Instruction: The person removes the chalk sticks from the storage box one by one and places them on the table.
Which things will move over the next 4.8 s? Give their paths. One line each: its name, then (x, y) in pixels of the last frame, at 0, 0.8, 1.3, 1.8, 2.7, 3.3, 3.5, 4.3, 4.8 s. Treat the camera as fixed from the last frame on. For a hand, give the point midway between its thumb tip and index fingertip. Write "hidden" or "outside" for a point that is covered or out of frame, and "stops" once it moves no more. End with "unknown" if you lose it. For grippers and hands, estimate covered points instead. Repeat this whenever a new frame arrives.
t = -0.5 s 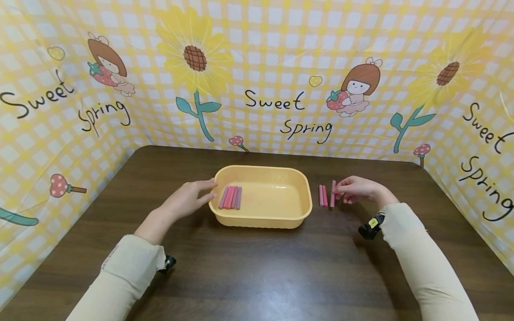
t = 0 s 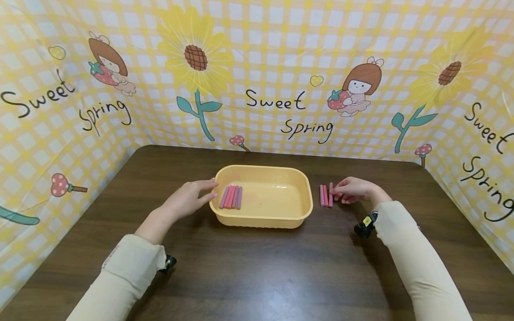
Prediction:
purple chalk stick: (239, 198) (239, 198) (239, 198) (239, 198) (239, 198) (239, 198) (239, 198) (242, 196) (250, 187)
right hand: (322, 195) (321, 192) (303, 181) (274, 179) (241, 186) (236, 194) (234, 194) (236, 193) (242, 184)

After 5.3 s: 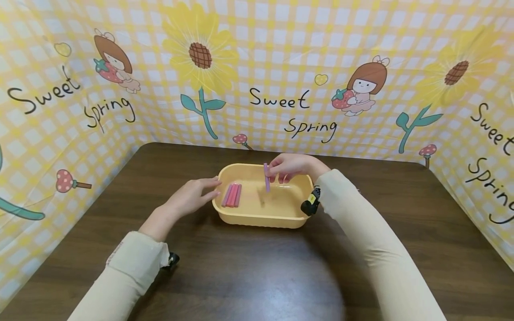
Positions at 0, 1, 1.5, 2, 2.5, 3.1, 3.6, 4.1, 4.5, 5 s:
purple chalk stick: (267, 177) (297, 176) (312, 177) (328, 180) (338, 185) (340, 192) (337, 195) stops
right hand: (259, 176) (288, 175) (304, 176) (320, 178) (330, 184) (332, 189) (327, 192) (326, 193) (326, 186) (309, 174)

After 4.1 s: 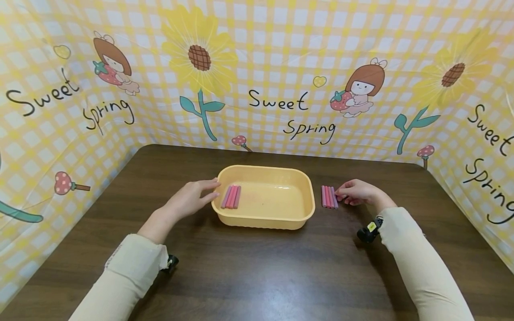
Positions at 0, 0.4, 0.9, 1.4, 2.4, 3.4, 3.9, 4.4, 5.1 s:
mauve pink chalk stick: (238, 197) (238, 197) (238, 197) (238, 197) (238, 197) (238, 197) (238, 198) (243, 193) (260, 182)
right hand: (326, 194) (325, 187) (308, 175) (281, 173) (245, 179) (233, 195) (233, 195) (237, 190) (252, 180)

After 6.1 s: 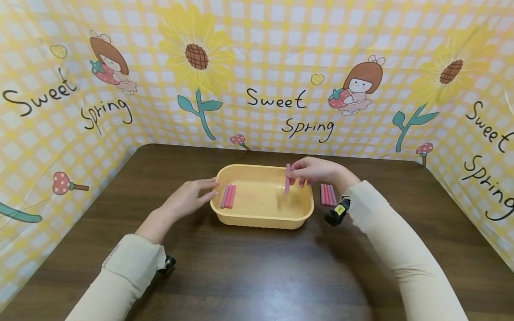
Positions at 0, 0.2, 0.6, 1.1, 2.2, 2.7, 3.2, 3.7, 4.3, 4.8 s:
mauve pink chalk stick: (288, 178) (296, 178) (309, 179) (327, 182) (340, 193) stops
right hand: (279, 178) (287, 178) (299, 179) (318, 181) (331, 191) (329, 191) (315, 175) (284, 172) (255, 175) (240, 186)

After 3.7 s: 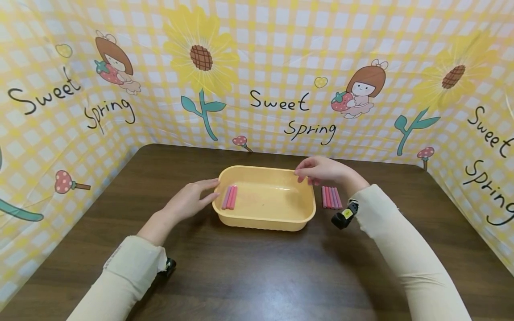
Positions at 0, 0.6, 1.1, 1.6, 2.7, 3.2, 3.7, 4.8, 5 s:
bright pink chalk stick: (234, 198) (234, 198) (234, 198) (234, 198) (235, 198) (241, 194) (253, 183) (281, 181) (283, 182)
right hand: (286, 173) (257, 176) (242, 187) (234, 194) (230, 196) (234, 190) (244, 180) (271, 180) (273, 181)

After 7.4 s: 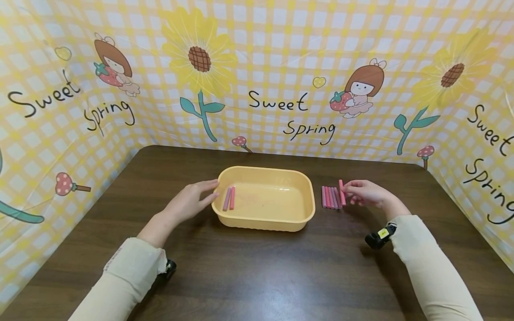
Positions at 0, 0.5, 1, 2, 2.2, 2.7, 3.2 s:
right hand: (332, 190) (333, 195) (334, 195) (290, 173) (275, 173) (253, 176) (236, 183)

